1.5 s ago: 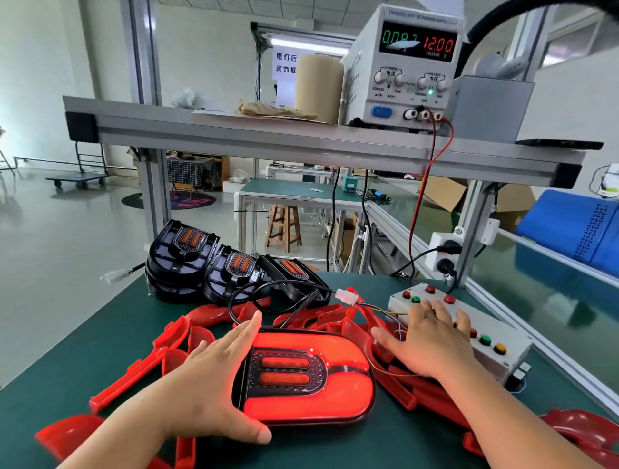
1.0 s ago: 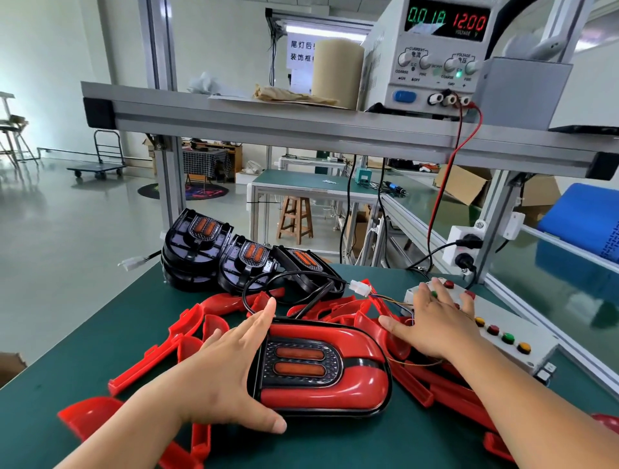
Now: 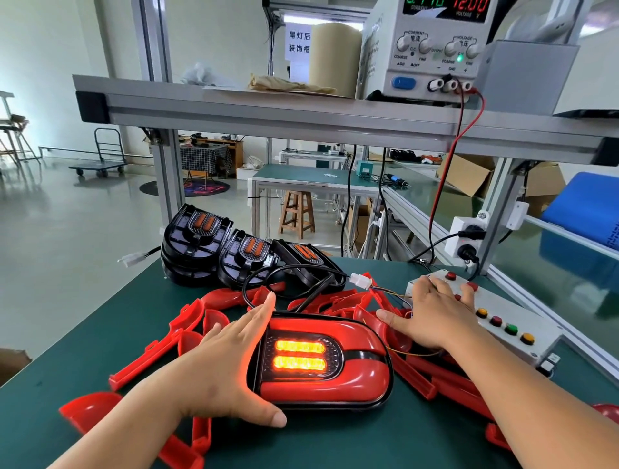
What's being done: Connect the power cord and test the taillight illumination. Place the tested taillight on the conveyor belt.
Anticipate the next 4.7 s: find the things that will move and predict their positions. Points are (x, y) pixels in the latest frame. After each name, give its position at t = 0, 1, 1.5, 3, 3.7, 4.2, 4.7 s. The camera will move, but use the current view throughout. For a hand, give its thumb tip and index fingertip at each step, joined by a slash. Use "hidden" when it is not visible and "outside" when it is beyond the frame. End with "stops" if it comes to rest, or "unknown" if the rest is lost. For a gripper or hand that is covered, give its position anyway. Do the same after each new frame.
red and black taillight with cord: (320, 362) (320, 362) (320, 362) (319, 284) (306, 282) (472, 290) outside
white test connector with colored wires: (367, 282) (372, 266) hidden hidden (373, 299) stops
left hand: (288, 428)/(270, 289) (366, 265)/(369, 263) (314, 205)/(310, 205) (330, 287)/(302, 284) (319, 259)/(328, 264) (515, 267)/(505, 281) outside
right hand: (376, 307)/(413, 285) (359, 264)/(362, 262) (356, 281)/(362, 268) (355, 267)/(369, 290) (394, 316)/(376, 316) (555, 270)/(538, 292) outside

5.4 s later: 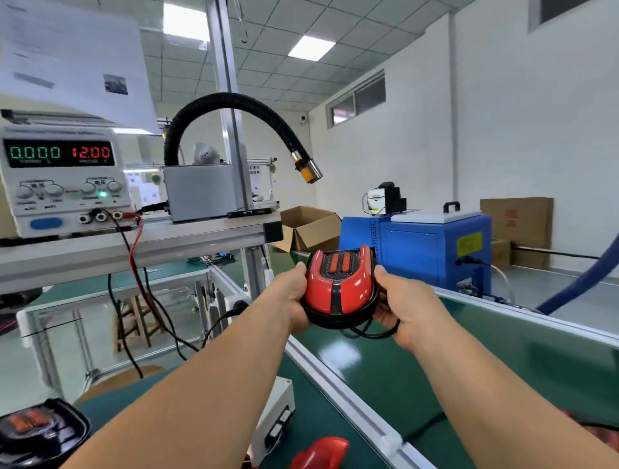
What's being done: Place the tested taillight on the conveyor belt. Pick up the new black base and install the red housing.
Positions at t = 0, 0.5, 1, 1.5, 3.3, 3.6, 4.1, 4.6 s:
red and black taillight with cord: (340, 286) (502, 324) outside hidden hidden hidden hidden hidden
left hand: (304, 265)/(332, 277) (460, 288)/(501, 311) outside unknown
right hand: (371, 266)/(364, 278) (586, 316)/(566, 335) unknown

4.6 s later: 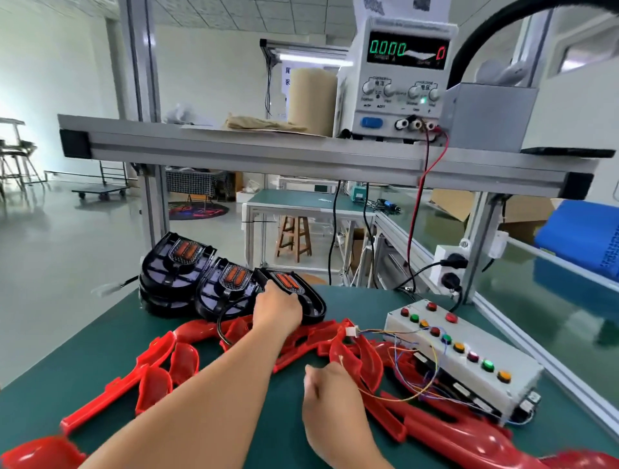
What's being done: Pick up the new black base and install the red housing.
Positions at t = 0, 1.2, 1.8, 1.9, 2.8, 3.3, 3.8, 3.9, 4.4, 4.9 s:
black taillight base with orange strips: (293, 292) (331, 310) (283, 432) (283, 441) (288, 438) (277, 424) (279, 445) (279, 445) (279, 445) (285, 424)
curved red housing piece: (368, 389) hidden hidden hidden (357, 386) (352, 379) (307, 339) (289, 338) (315, 421) (306, 445)
left hand: (291, 293)/(272, 288) (294, 357)/(317, 361) (243, 304)/(278, 326) (242, 323)/(279, 350) (256, 346)/(260, 336) (236, 340)/(226, 331) (261, 319)/(258, 349) (296, 330)/(283, 370) (307, 436)/(321, 397) (305, 457)/(314, 420)
right hand: (311, 364)/(318, 393) (391, 313)/(363, 313) (327, 355)/(298, 376) (322, 365)/(301, 392) (362, 382)/(374, 388) (359, 403)/(373, 404) (320, 352)/(318, 356) (301, 359)/(297, 368) (351, 340)/(352, 380) (332, 435)/(334, 402)

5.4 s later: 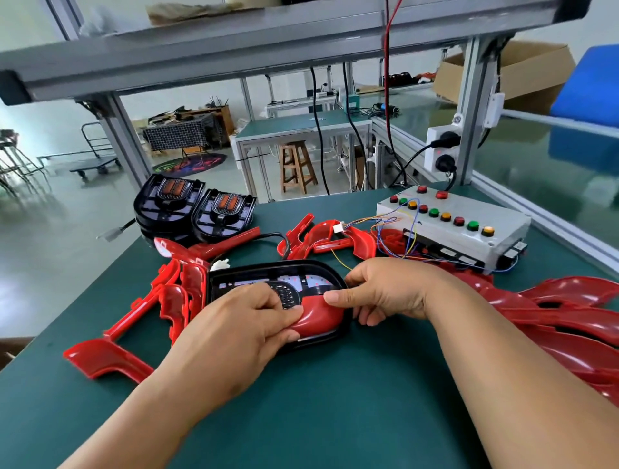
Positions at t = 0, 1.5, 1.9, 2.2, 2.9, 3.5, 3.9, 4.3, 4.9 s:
black taillight base with orange strips: (280, 302) (269, 308) (271, 290) (291, 235) (288, 242) (292, 249) (298, 268) (294, 298) (298, 299)
curved red housing piece: (308, 320) (289, 328) (294, 309) (303, 260) (299, 270) (301, 277) (309, 292) (302, 324) (305, 325)
curved red housing piece: (180, 254) (180, 254) (180, 254) (180, 254) (180, 254) (180, 254) (180, 254) (180, 254) (206, 264)
left hand: (295, 340)/(303, 319) (240, 345)/(255, 328) (256, 329)/(221, 256) (249, 255)/(268, 235) (245, 267)/(259, 246) (248, 283)/(257, 252) (249, 302)/(266, 267) (233, 313)/(260, 291) (181, 245)/(172, 258)
right hand: (323, 296)/(336, 306) (314, 301)/(334, 307) (321, 280)/(315, 272) (339, 243)/(325, 240) (333, 255)/(322, 240) (335, 265)/(325, 241) (343, 261)/(329, 246) (331, 306)/(328, 277) (330, 264)/(349, 295)

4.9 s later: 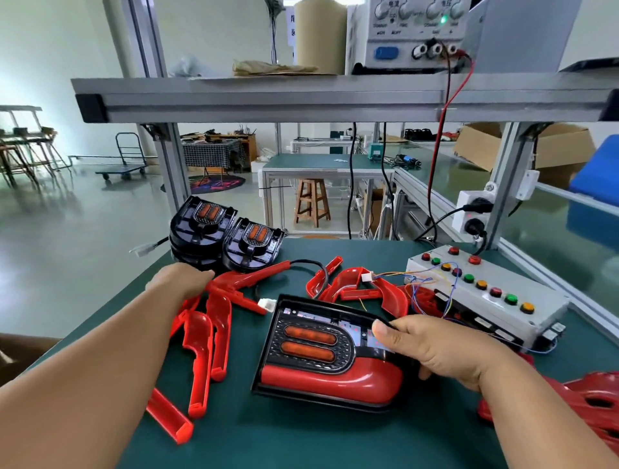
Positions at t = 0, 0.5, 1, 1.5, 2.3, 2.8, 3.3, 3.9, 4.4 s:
black taillight base with orange strips: (334, 353) (331, 354) (331, 354) (331, 354) (331, 354) (331, 354) (331, 354) (333, 347) (331, 336)
curved red housing piece: (339, 383) (339, 381) (339, 381) (339, 381) (339, 381) (339, 381) (339, 381) (340, 380) (339, 366)
curved red housing piece: (229, 293) (245, 203) (389, 303) (362, 276) (356, 319) (356, 322) (348, 322) (346, 315) (340, 304)
left hand: (209, 271)/(196, 282) (274, 176)/(260, 162) (394, 272)/(411, 225) (303, 265)/(315, 260) (302, 296)/(313, 290) (304, 303)/(315, 300) (305, 305)/(312, 301) (303, 312)/(308, 298) (294, 282)/(309, 291)
right hand: (373, 323)/(379, 353) (399, 274)/(390, 316) (394, 285)/(383, 301) (406, 285)/(393, 290) (380, 313)/(393, 329) (376, 316)/(393, 330) (373, 319)/(398, 336) (367, 320)/(362, 328) (366, 303)/(357, 309)

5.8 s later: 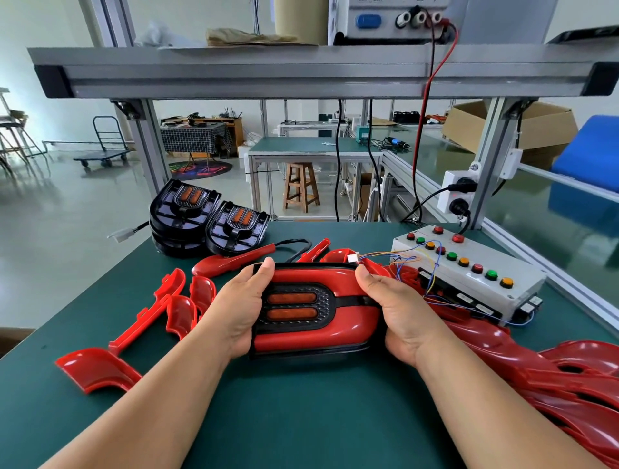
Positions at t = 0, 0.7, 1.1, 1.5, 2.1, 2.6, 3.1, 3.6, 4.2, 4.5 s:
black taillight base with orange strips: (315, 309) (317, 304) (319, 303) (321, 300) (326, 287) (322, 287) (314, 312) (315, 321) stops
curved red housing piece: (323, 336) (327, 329) (326, 329) (330, 324) (332, 313) (329, 314) (320, 335) (321, 347) (324, 342) (324, 342)
curved red housing piece: (324, 279) (324, 274) (324, 275) (330, 272) (334, 260) (333, 261) (324, 283) (326, 292) (331, 295) (331, 295)
left hand: (276, 257)/(290, 269) (271, 261)/(262, 269) (280, 257)/(277, 276) (259, 258)/(289, 275) (288, 310)/(299, 273) (285, 314)/(296, 275) (260, 328)/(282, 301) (268, 329)/(280, 321) (240, 268)/(257, 263) (255, 294)/(261, 284)
right hand: (352, 269)/(339, 283) (358, 256)/(355, 273) (364, 258)/(356, 287) (377, 255)/(348, 278) (354, 281)/(351, 270) (355, 312)/(352, 272) (349, 330)/(343, 304) (342, 331)/(349, 328) (373, 246)/(373, 250) (369, 260)/(367, 258)

